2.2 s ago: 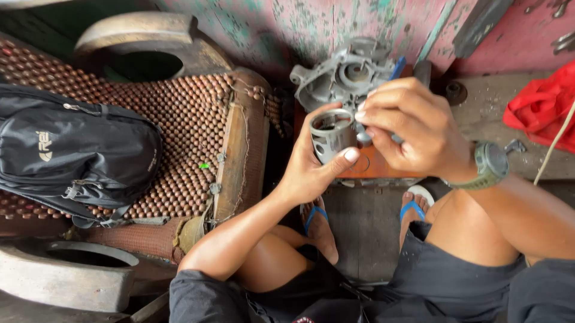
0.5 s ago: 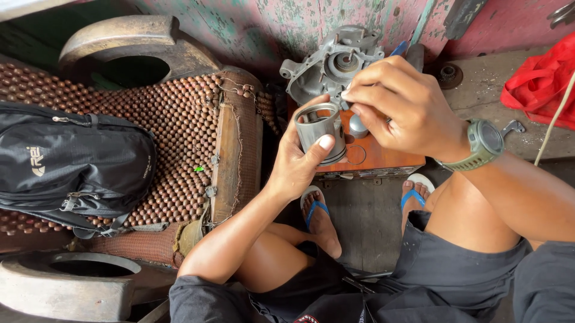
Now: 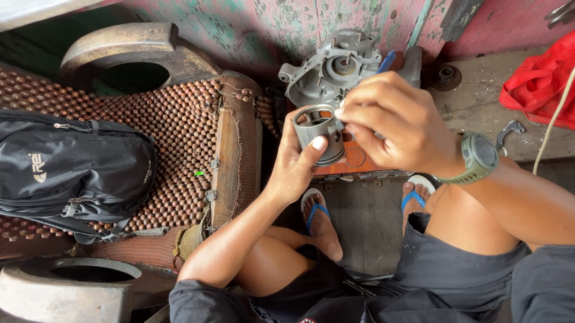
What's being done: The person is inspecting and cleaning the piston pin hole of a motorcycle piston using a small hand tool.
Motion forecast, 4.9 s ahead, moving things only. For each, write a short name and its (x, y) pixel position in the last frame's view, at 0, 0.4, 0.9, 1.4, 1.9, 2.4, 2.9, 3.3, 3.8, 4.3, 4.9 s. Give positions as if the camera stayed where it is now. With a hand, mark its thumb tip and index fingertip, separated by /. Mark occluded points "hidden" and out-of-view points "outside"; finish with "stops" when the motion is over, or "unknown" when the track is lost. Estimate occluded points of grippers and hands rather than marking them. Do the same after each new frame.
right hand: (345, 123)/(343, 115) (346, 125)/(342, 117) (345, 119)/(343, 110) (345, 121)/(340, 114) (345, 119)/(343, 111) (346, 118)/(342, 110) (348, 120)/(343, 113) (348, 125)/(343, 115) (349, 111)/(345, 106) (347, 125)/(343, 114) (347, 126)/(342, 115)

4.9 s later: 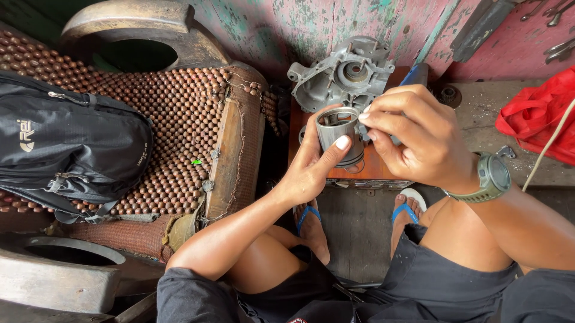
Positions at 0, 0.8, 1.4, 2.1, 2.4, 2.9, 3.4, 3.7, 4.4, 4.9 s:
thin blue file tool: (410, 76) (416, 73) (412, 77) (411, 80) (411, 79) (416, 73) (417, 77) (426, 74) (419, 77) (409, 90)
left hand: (345, 140)/(342, 108) (344, 141)/(344, 110) (344, 141)/(343, 108) (344, 141)/(343, 109) (343, 141)/(342, 109) (341, 140)/(342, 109) (341, 141)/(343, 108) (344, 147)/(346, 112) (323, 139)/(349, 116) (317, 133)/(345, 122)
right hand: (371, 128)/(367, 117) (373, 117)/(371, 111) (370, 130)/(366, 119) (372, 133)/(364, 123) (370, 130)/(365, 122) (372, 119)/(368, 111) (372, 129)/(366, 120) (377, 116)/(374, 110) (372, 126)/(366, 119) (371, 142)/(364, 134)

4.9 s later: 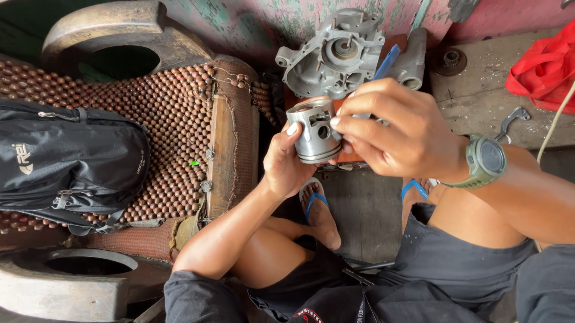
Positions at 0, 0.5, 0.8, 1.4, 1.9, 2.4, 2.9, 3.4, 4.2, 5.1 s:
thin blue file tool: (384, 69) (392, 58) (389, 63) (388, 65) (384, 70) (393, 58) (382, 72) (388, 65) (387, 61) (386, 68)
left hand: (297, 126)/(328, 109) (298, 125)/(326, 102) (296, 124)/(323, 101) (285, 113)/(326, 106) (289, 114)/(312, 96) (291, 114)/(314, 95) (291, 114)/(312, 96) stops
right hand: (349, 131)/(341, 123) (349, 115)/(342, 109) (342, 124)/(341, 118) (337, 132)/(334, 122) (335, 144)/(329, 138) (339, 131)/(331, 123) (329, 150)/(324, 144) (335, 144)/(326, 135) (335, 143)/(325, 138) (329, 150)/(323, 143)

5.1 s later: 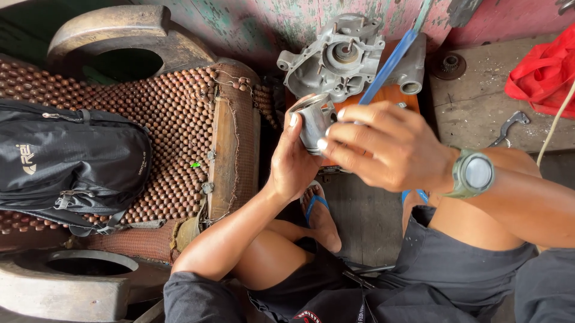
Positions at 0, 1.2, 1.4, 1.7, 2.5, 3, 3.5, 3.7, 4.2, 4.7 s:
thin blue file tool: (386, 70) (380, 79) (392, 67) (393, 67) (383, 75) (386, 73) (395, 61) (380, 80) (397, 63) (381, 79)
right hand: (331, 151)/(325, 144) (329, 153)/(324, 152) (336, 148)/(328, 141) (336, 147)/(329, 140) (331, 152)/(325, 149) (328, 154)/(323, 147) (348, 144)/(329, 135) (332, 154)/(321, 153) (345, 145)/(332, 136) (333, 157)/(322, 152)

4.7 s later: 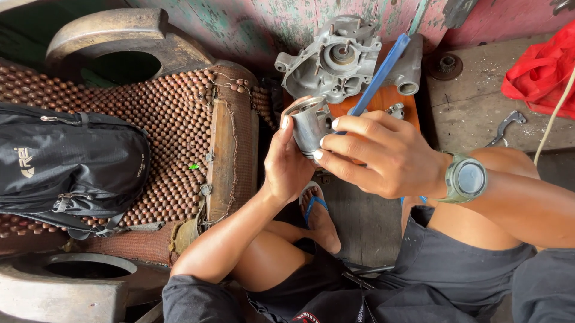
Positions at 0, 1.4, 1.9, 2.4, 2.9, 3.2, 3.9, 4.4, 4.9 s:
thin blue file tool: (376, 80) (395, 58) (377, 78) (392, 65) (395, 63) (395, 63) (399, 68) (399, 63) (410, 52)
left hand: (288, 117)/(316, 103) (289, 116)/(317, 96) (285, 115)/(312, 96) (287, 119)/(312, 95) (288, 117)/(314, 95) (287, 116)/(314, 94) (286, 116)/(316, 97) (298, 119)/(320, 91) (299, 118)/(329, 102)
right hand: (329, 158)/(319, 154) (339, 139)/(332, 134) (332, 153)/(322, 153) (336, 142)/(329, 136) (339, 141)/(329, 135) (340, 139)/(331, 132) (335, 143)/(330, 137) (346, 137)/(334, 131) (345, 139)/(337, 129)

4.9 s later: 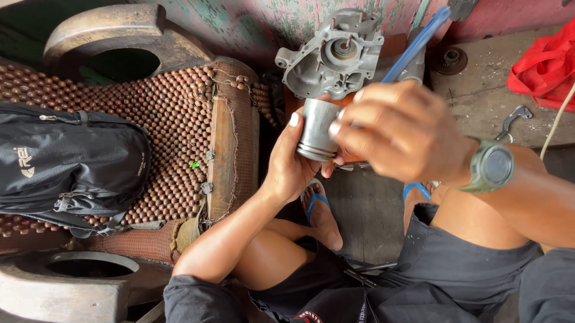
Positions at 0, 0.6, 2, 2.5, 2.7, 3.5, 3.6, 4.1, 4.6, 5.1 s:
thin blue file tool: (413, 48) (406, 51) (382, 77) (398, 57) (385, 73) (400, 53) (387, 70) (400, 54) (383, 74) (395, 61)
right hand: (346, 138)/(338, 128) (335, 155)/(331, 131) (332, 162)/(322, 158) (332, 152)/(330, 135) (334, 154)/(321, 153) (342, 137)/(333, 130) (337, 152)/(325, 150) (345, 136)/(333, 129) (329, 156)/(321, 154) (337, 146)/(327, 140)

